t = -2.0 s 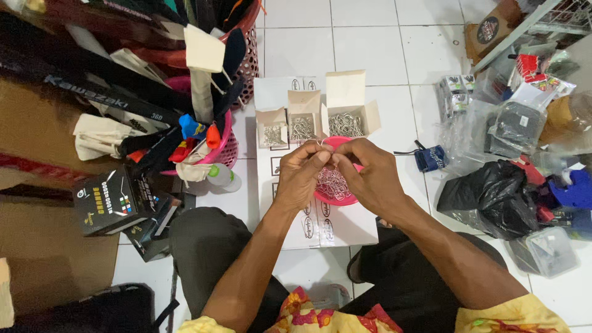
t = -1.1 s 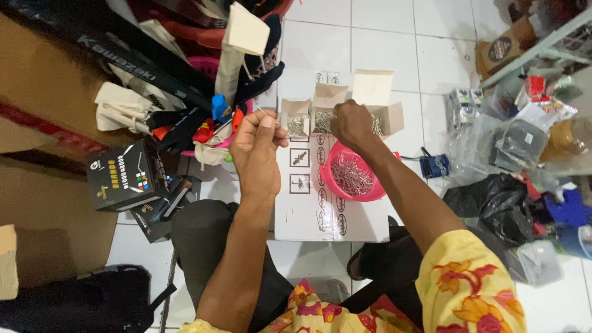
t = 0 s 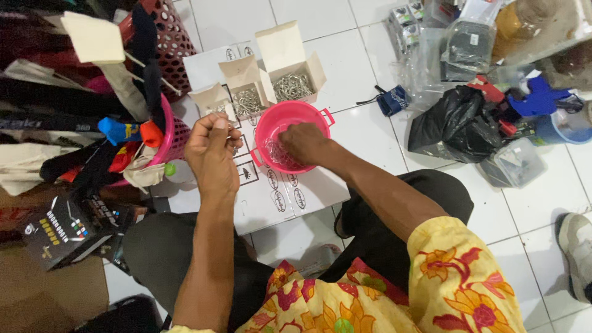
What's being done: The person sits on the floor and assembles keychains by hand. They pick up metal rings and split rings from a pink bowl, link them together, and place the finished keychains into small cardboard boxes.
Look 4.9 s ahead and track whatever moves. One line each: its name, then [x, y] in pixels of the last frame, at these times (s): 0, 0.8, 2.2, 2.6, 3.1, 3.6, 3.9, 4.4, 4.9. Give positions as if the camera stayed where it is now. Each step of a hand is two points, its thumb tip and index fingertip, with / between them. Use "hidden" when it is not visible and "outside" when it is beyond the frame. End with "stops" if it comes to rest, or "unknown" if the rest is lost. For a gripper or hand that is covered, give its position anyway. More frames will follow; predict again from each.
silver metal hook: [228, 121] [279, 123] [265, 114] [270, 113] [259, 112] [252, 114] [251, 116] [166, 121] [157, 122]
silver metal hook: hidden [293, 139] [281, 128] [272, 117] [257, 116] [254, 124] [255, 126] hidden hidden
left hand: [223, 121]/[224, 119] [282, 132]/[285, 128] [265, 118]/[267, 115] [269, 121]/[270, 116] [262, 123]/[266, 115] [253, 122]/[257, 114] [249, 122]/[253, 115] [161, 127]/[165, 121] [163, 127]/[166, 120]
right hand: [289, 145]/[287, 143] [306, 138]/[304, 140] [281, 116]/[285, 118] [290, 128]/[277, 127] [266, 126]/[266, 127] [261, 131]/[259, 117] [257, 123]/[255, 124] [271, 100]/[272, 100] [297, 149]/[295, 145]

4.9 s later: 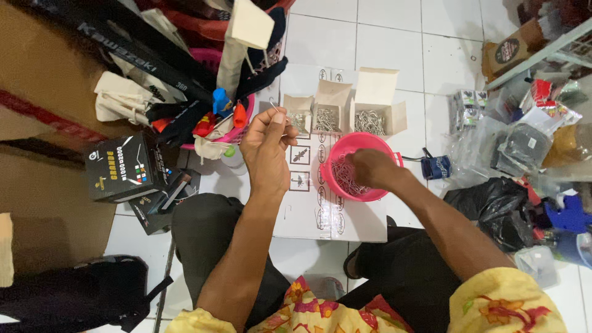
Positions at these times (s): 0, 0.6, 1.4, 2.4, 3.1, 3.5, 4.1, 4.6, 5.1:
silver metal hook: [276, 109] [304, 117] [360, 146] [349, 136] [354, 142] [344, 135] [352, 142] [269, 101] [235, 101]
silver metal hook: hidden hidden [373, 155] [364, 139] [367, 145] [361, 141] [365, 147] [364, 128] hidden
left hand: [280, 116]/[282, 111] [304, 122]/[304, 119] [360, 154]/[360, 151] [354, 147]/[356, 142] [356, 153]/[361, 151] [347, 147]/[351, 143] [354, 152]/[359, 150] [274, 109]/[275, 105] [241, 111]/[245, 104]
right hand: [357, 178]/[355, 173] [363, 169]/[356, 165] [383, 156]/[377, 153] [372, 151]/[373, 155] [372, 159]/[374, 159] [370, 162]/[373, 155] [373, 159]/[373, 160] [364, 133]/[363, 131] [337, 113]/[339, 107]

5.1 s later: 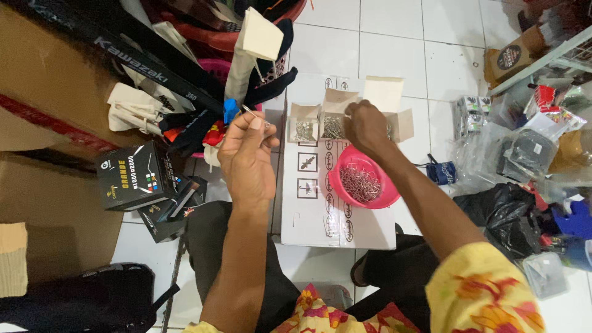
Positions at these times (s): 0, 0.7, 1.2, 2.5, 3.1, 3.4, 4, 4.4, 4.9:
silver metal hook: [251, 112] [303, 121] [340, 135] [367, 156] [367, 166] [366, 160] [375, 154] [366, 156] [384, 165]
silver metal hook: hidden hidden hidden [376, 166] [385, 162] [387, 160] [386, 159] [386, 162] [394, 162]
left hand: [257, 122]/[260, 115] [307, 128]/[306, 124] [344, 143]/[343, 141] [364, 161]/[367, 158] [366, 172]/[370, 169] [363, 168]/[367, 164] [370, 163]/[373, 159] [363, 159]/[367, 156] [383, 170]/[383, 168]
right hand: [345, 121]/[346, 116] [357, 173]/[354, 177] [379, 176]/[372, 172] [390, 170]/[382, 168] [393, 164]/[387, 166] [401, 163]/[394, 166] [399, 159]/[397, 164] [400, 164]/[399, 170] [401, 160]/[399, 164]

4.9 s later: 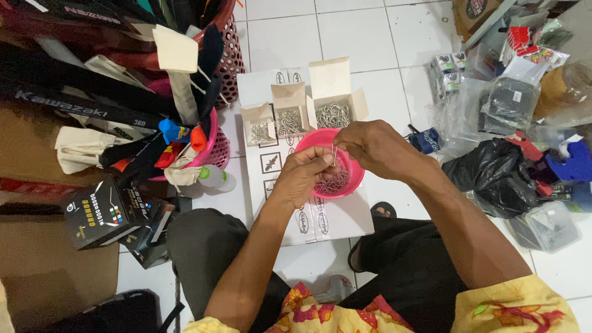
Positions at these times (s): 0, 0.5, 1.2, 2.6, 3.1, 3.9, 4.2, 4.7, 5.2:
silver metal hook: [333, 152] [314, 139] [308, 134] [169, 128] [201, 125] [317, 154] [326, 155] [321, 150] [326, 155]
silver metal hook: [336, 149] [321, 147] [312, 141] hidden hidden hidden hidden hidden hidden
left hand: [332, 158]/[333, 155] [319, 149]/[320, 144] [311, 144]/[313, 138] [175, 140]/[180, 132] [205, 134]/[209, 128] [315, 159]/[318, 153] [323, 160]/[327, 156] [318, 157]/[321, 153] [323, 162]/[327, 157]
right hand: [343, 145]/[341, 150] [340, 133]/[335, 127] [315, 149]/[315, 149] [322, 177]/[326, 170] [325, 171]/[323, 171] [336, 160]/[333, 159] [338, 164]/[334, 157] [341, 161]/[338, 160] [344, 154]/[343, 158]

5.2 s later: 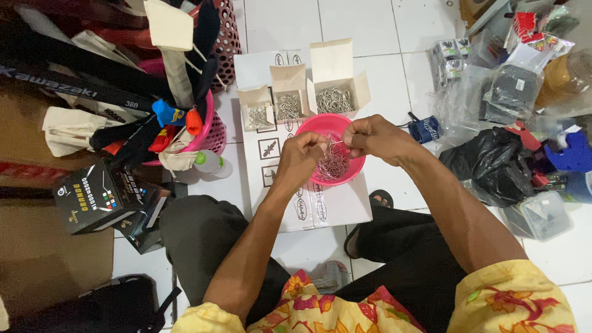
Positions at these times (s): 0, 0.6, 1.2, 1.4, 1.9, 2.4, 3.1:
silver metal hook: [327, 141] [322, 139] [317, 130] [320, 134] [323, 142] [319, 130] [315, 135]
silver metal hook: [338, 142] [334, 147] [330, 134] [333, 139] [347, 139] [322, 127] [319, 131]
left hand: [323, 148]/[328, 143] [320, 145]/[324, 140] [317, 136]/[319, 132] [317, 140]/[319, 138] [323, 149]/[325, 143] [319, 137]/[321, 131] [314, 141]/[315, 137]
right hand: [345, 140]/[344, 144] [339, 143]/[336, 147] [325, 157]/[327, 156] [333, 150]/[336, 153] [352, 139]/[357, 143] [329, 146]/[330, 149] [317, 151]/[322, 157]

